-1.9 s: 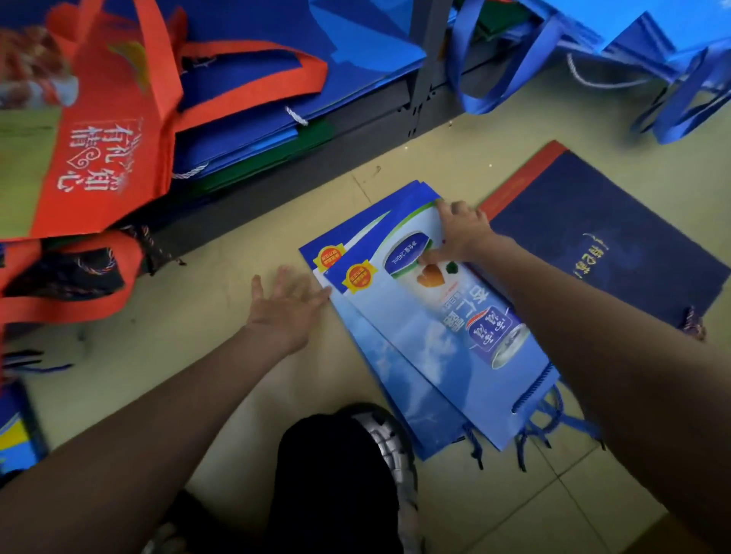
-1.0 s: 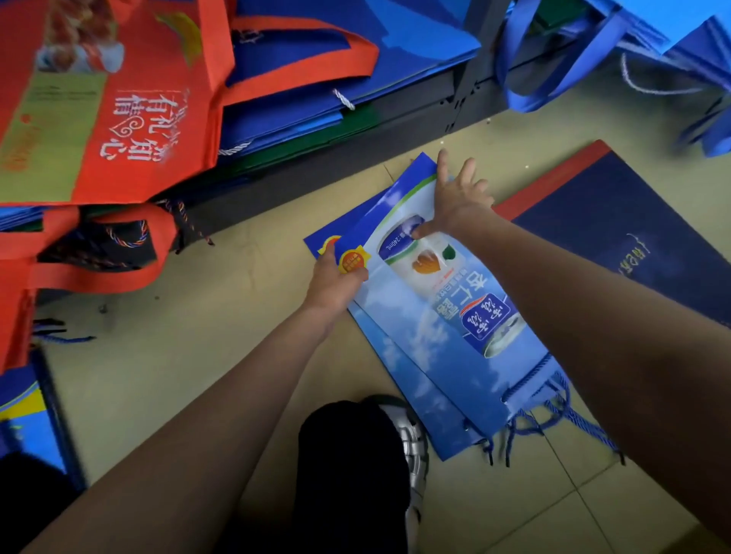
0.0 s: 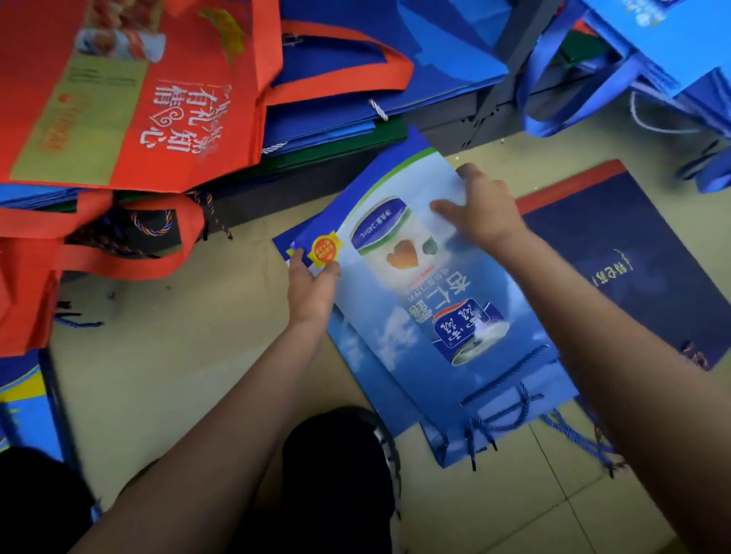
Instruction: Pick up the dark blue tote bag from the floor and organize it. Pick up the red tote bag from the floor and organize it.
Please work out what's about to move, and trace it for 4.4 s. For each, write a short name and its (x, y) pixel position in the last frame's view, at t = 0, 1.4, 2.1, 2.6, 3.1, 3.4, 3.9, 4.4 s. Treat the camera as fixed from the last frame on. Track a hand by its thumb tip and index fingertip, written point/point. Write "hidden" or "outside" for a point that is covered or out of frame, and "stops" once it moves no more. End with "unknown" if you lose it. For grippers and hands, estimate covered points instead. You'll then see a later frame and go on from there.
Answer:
light blue almond drink bag: (428, 291) (456, 327) (413, 291) stops
red congee tote bag: (131, 91) (131, 91) (131, 91) (131, 91) (11, 89) outside (156, 17) (60, 59)
left hand: (331, 263)/(301, 246) (417, 302)/(375, 287) (282, 242)/(303, 220) (153, 177)/(174, 140) (2, 232)/outside outside outside outside
right hand: (435, 201)/(460, 180) (465, 275)/(518, 256) (427, 206)/(437, 181) (252, 98)/(278, 85) (43, 163)/(83, 149) (66, 164)/(79, 105) (184, 101)/(138, 47) (27, 201)/(35, 125)

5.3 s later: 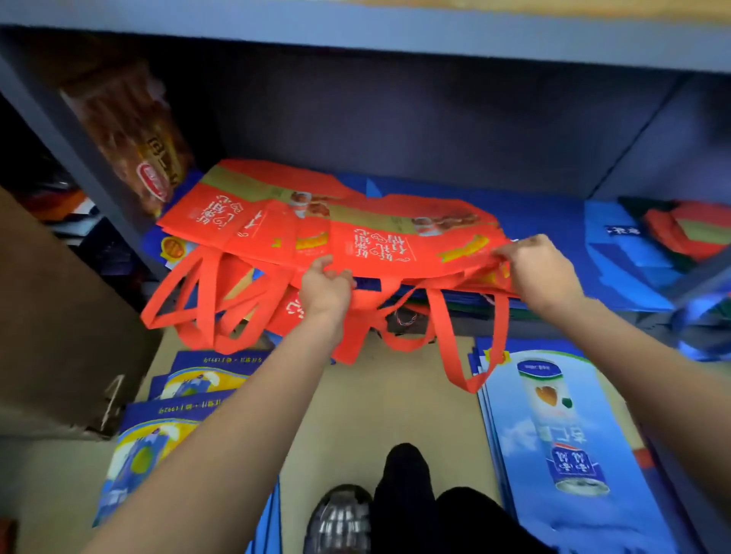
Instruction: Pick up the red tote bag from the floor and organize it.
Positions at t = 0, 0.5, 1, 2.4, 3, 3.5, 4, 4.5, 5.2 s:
red congee tote bag: (411, 238) (448, 247) (453, 244) (395, 216) hidden hidden hidden hidden hidden
bunch of red congee tote bags: (251, 211) (251, 211) (266, 210) (474, 241) (451, 253) (438, 284) (444, 287) (654, 277) (652, 391)
left hand: (347, 269)/(336, 256) (317, 295)/(325, 254) (313, 224)/(319, 212) (416, 271)/(378, 231) (384, 290)/(373, 245) (369, 285)/(348, 282) (366, 293)/(344, 259) (507, 297)/(497, 260) (547, 341)/(547, 313)
right hand: (521, 267)/(500, 254) (400, 305)/(403, 267) (402, 321)/(413, 270) (545, 268)/(554, 252) (495, 271)/(516, 266) (495, 314)/(520, 277) (516, 317)/(541, 280) (705, 318)/outside outside

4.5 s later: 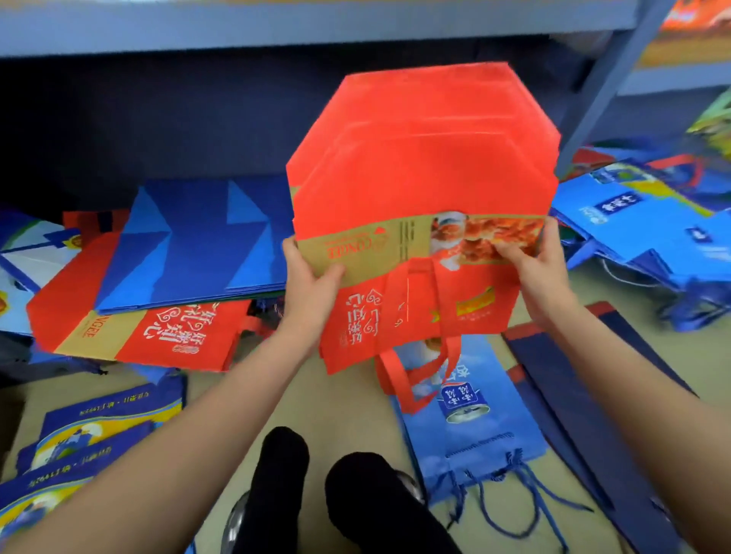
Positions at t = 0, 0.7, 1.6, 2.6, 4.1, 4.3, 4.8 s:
bunch of red congee tote bags: (423, 223) (458, 318) (454, 387) stops
red congee tote bag with gold stripe: (131, 326) (131, 326) (131, 326) (105, 302) (463, 391) (467, 387) (501, 388)
left hand: (334, 269)/(315, 237) (382, 299)/(380, 273) (214, 377)/(218, 314) (6, 308)/(43, 280) (367, 387)/(370, 364) (365, 387)/(363, 366) (336, 346)/(340, 322)
right hand: (494, 246)/(515, 225) (526, 275)/(523, 237) (323, 293)/(320, 245) (238, 296)/(234, 293) (369, 427)/(385, 358) (367, 425)/(384, 361) (422, 367)/(432, 343)

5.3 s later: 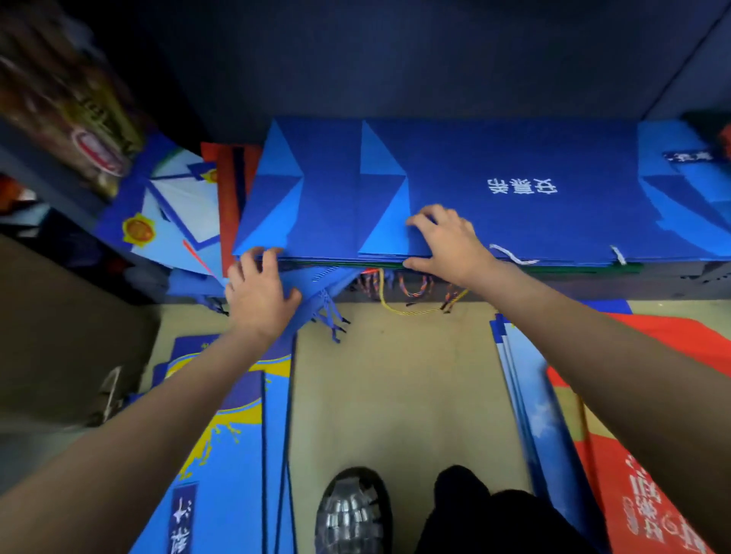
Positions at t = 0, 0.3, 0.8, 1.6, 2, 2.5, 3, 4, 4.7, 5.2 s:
stack of large blue geometric paper bags: (491, 194) (477, 190) (463, 190) (414, 194) (430, 191) (458, 188) (458, 191) (440, 238) (440, 227) outside
left hand: (291, 288)/(272, 251) (242, 283)/(220, 263) (214, 250)/(208, 236) (224, 224)/(249, 225) (258, 222)/(268, 224) (247, 209)/(262, 220) (262, 213)/(278, 220) (267, 275)/(267, 261) (182, 320)/(207, 305) outside/(685, 401)
right hand: (402, 260)/(406, 219) (382, 255)/(371, 217) (386, 231)/(385, 196) (287, 236)/(288, 222) (377, 258)/(398, 209) (435, 262)/(438, 224) (425, 266)/(429, 218) (451, 307)/(464, 264) (592, 243)/(728, 243) unknown

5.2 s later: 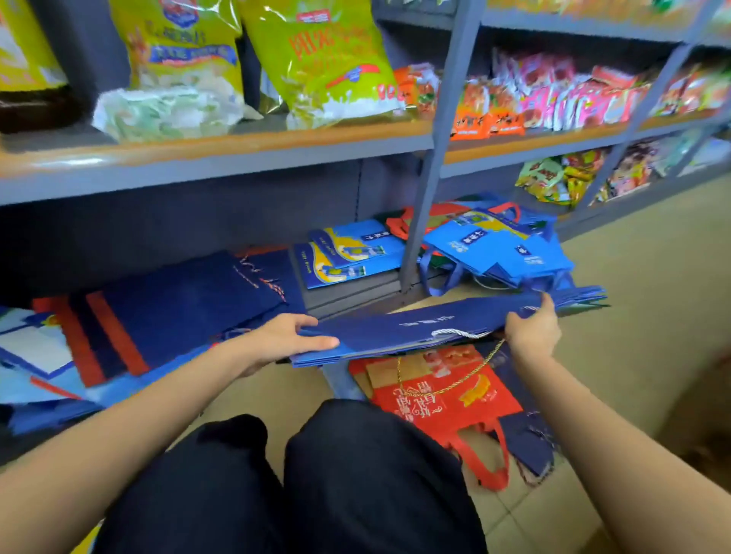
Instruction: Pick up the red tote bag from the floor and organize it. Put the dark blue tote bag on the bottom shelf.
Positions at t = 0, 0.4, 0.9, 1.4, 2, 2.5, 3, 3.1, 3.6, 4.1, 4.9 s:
stack of large blue geometric paper bags: (440, 323) (558, 318) (390, 301) stops
dark blue tote bag with red trim: (183, 308) (183, 308) (183, 308) (183, 308) (183, 308) (157, 311) (187, 324) (192, 321) (292, 307) (248, 308) (185, 306)
dark blue tote bag with red trim: (274, 286) (274, 286) (274, 286) (274, 286) (274, 286) (291, 295) (298, 281) stops
dark blue tote bag with red trim: (91, 337) (91, 337) (91, 337) (91, 337) (91, 337) (91, 337) (91, 337) (91, 337) (201, 296) (181, 285) (201, 295)
left hand: (338, 341)/(323, 323) (502, 336)/(475, 317) (473, 392)/(467, 370) (343, 330)/(346, 314) (203, 336)/(201, 319) (166, 384)/(171, 354) (204, 374)/(212, 365) (200, 374)/(212, 361) (219, 352)/(198, 332) (200, 365)/(168, 346) (67, 368)/(59, 366)
right hand: (518, 314)/(549, 293) (660, 336)/(702, 325) (512, 385)/(536, 375) (390, 328)/(400, 303) (292, 311)/(299, 289) (337, 306)/(345, 292) (256, 308)/(267, 292) (264, 306)/(277, 281) (346, 285)/(360, 266) (293, 301)/(310, 287) (264, 293)/(267, 262)

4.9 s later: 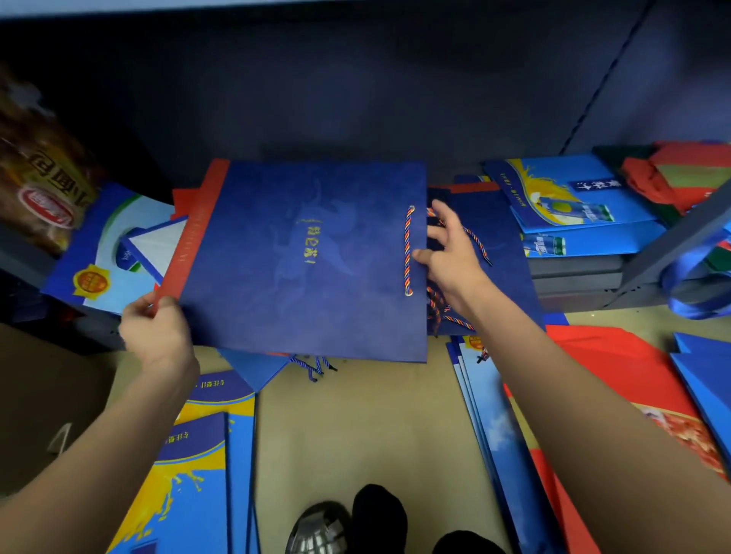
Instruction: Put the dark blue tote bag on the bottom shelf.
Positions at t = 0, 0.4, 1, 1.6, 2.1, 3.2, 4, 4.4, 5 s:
dark blue tote bag with red trim: (303, 257) (490, 205) (497, 226) (486, 248) (488, 255) (488, 255) hidden hidden hidden
dark blue tote bag with red trim: (329, 234) (340, 247) (346, 233) (292, 257) (258, 259) (462, 274) (432, 269) stops
light blue almond drink bag: (267, 248) (267, 248) (267, 248) (267, 248) (267, 248) (267, 248) (265, 273) (325, 240) (268, 315)
light blue almond drink bag with white base: (154, 251) (154, 251) (154, 251) (154, 251) (154, 251) (154, 251) (184, 283) (243, 310) (243, 230)
left hand: (161, 297)/(157, 289) (331, 258)/(311, 233) (371, 315)/(388, 295) (255, 315)/(243, 310) (236, 307)/(231, 283) (303, 344)/(323, 297) (221, 354)/(188, 320) (194, 377)/(185, 332) (234, 353)/(233, 323)
right hand: (416, 255)/(433, 205) (572, 248)/(592, 209) (484, 292)/(478, 254) (441, 313)/(433, 282) (384, 251)/(412, 245) (416, 359)/(400, 291) (325, 296)/(360, 251) (416, 240)/(406, 211) (358, 316)/(364, 298)

